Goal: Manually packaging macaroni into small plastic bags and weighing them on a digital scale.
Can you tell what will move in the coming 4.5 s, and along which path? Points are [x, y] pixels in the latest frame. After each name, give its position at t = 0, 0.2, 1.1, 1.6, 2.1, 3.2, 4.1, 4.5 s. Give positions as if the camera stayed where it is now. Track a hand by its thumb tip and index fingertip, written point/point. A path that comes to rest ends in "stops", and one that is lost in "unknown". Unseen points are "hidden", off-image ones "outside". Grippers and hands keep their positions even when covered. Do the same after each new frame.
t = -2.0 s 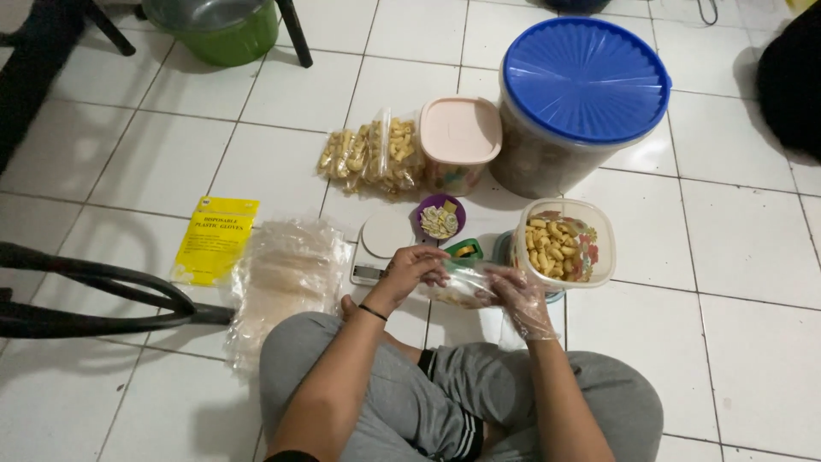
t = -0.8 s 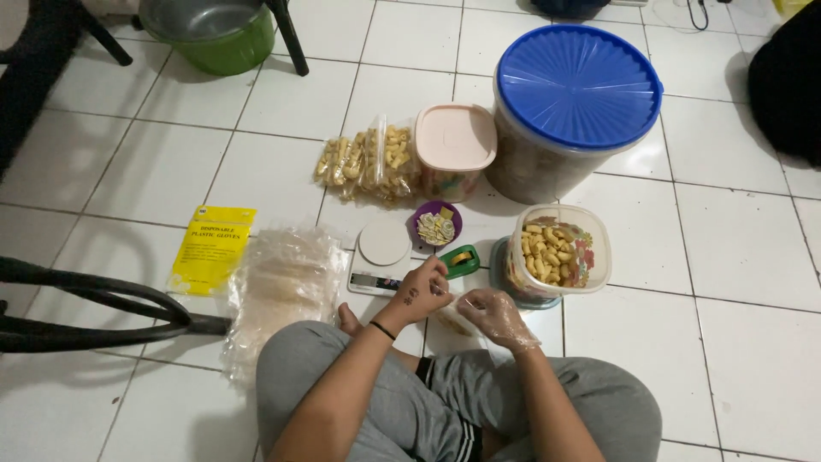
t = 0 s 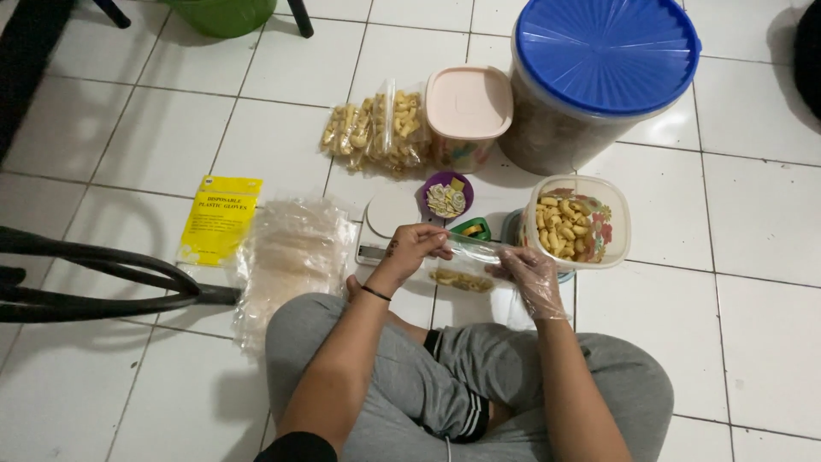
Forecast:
small clear plastic bag of macaroni: [463, 267] [464, 264] [459, 262] [473, 268] [469, 274] [455, 293] [459, 278] [464, 269]
left hand: [444, 237]/[448, 234] [444, 236]/[449, 233] [445, 242]/[449, 236] [440, 241]/[449, 232] [448, 258]/[449, 246] [450, 272]/[455, 272] [443, 256]/[453, 249] [446, 257]/[452, 244]
right hand: [500, 253]/[501, 253] [503, 249]/[504, 250] [490, 264]/[490, 259] [510, 253]/[505, 246] [495, 266]/[499, 251] [481, 283]/[480, 281] [491, 266]/[486, 259] [483, 267]/[487, 254]

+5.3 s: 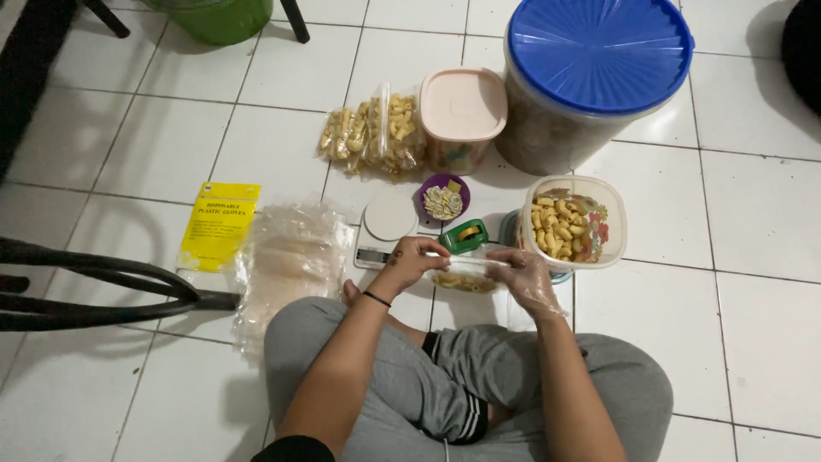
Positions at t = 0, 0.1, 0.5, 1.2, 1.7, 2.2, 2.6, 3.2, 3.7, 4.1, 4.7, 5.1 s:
left hand: [444, 263]/[449, 251] [445, 267]/[450, 252] [452, 276]/[454, 268] [442, 239]/[444, 235] [451, 237]/[451, 246] [447, 236]/[445, 248] [448, 240]/[445, 248] [447, 239]/[447, 242] [446, 236]/[447, 238] [433, 244]/[437, 245] [427, 241]/[429, 247] [423, 216]/[427, 209]
right hand: [487, 269]/[487, 253] [485, 276]/[484, 260] [472, 282]/[468, 273] [469, 256]/[469, 259] [469, 247]/[469, 235] [468, 250]/[465, 241] [468, 249]/[462, 223] [465, 264]/[466, 256] [464, 256]/[465, 256] [464, 266]/[463, 260] [465, 260]/[457, 239] [469, 267]/[471, 263]

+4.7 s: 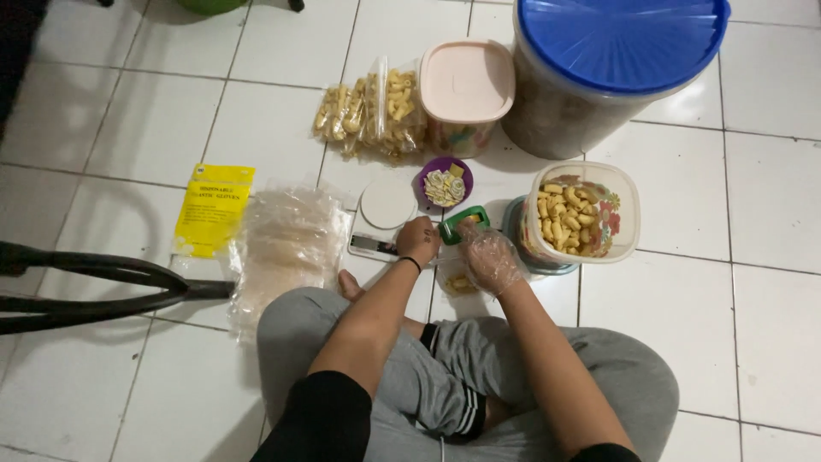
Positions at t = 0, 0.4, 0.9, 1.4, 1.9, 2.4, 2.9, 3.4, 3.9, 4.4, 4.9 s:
small clear plastic bag of macaroni: [458, 278] [458, 268] [474, 257] [479, 249] [473, 250] [476, 262] [480, 266] [475, 271] [463, 286] [467, 283] [469, 265]
left hand: [433, 233]/[435, 240] [428, 210]/[432, 202] [463, 240]/[433, 199] [473, 241]/[438, 205] [462, 234]/[434, 206] [470, 249]/[471, 240] [466, 249]/[473, 253] [463, 256]/[466, 259] [458, 270]/[462, 268] [459, 261]/[465, 253] [448, 241]/[458, 230]
right hand: [473, 255]/[464, 232] [476, 263]/[479, 259] [483, 252]/[483, 232] [482, 244]/[488, 227] [489, 245]/[485, 224] [482, 253]/[474, 226] [480, 253]/[473, 230] [479, 263]/[475, 250] [468, 276]/[469, 268] [493, 270]/[491, 267] [505, 250]/[505, 240]

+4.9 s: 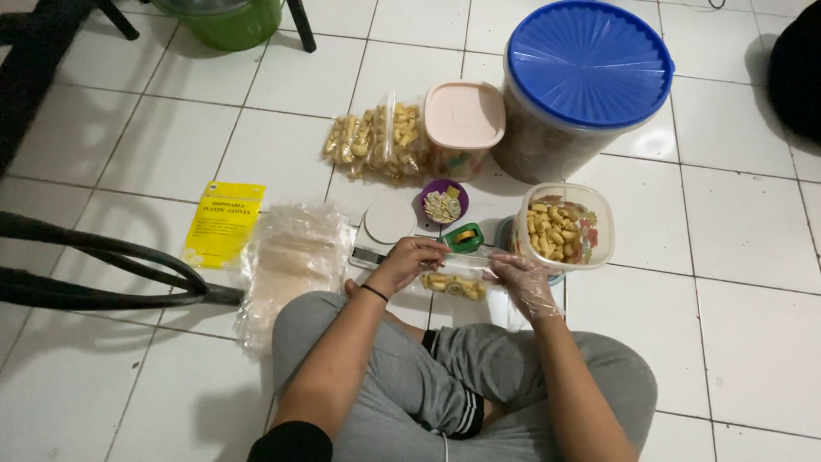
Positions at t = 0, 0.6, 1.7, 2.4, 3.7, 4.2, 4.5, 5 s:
small clear plastic bag of macaroni: [457, 278] [456, 276] [457, 288] [459, 289] [453, 301] [449, 281] [445, 275] [346, 177]
left hand: [438, 256]/[447, 247] [442, 261]/[446, 247] [441, 262]/[450, 253] [446, 268]/[447, 257] [448, 294]/[451, 291] [437, 265]/[438, 264] [429, 258]/[431, 255] [328, 180]/[330, 176]
right hand: [490, 264]/[490, 255] [484, 270]/[487, 252] [483, 273]/[482, 264] [483, 275]/[480, 263] [465, 299]/[465, 289] [478, 278]/[477, 272] [483, 270]/[482, 268] [477, 278]/[480, 278]

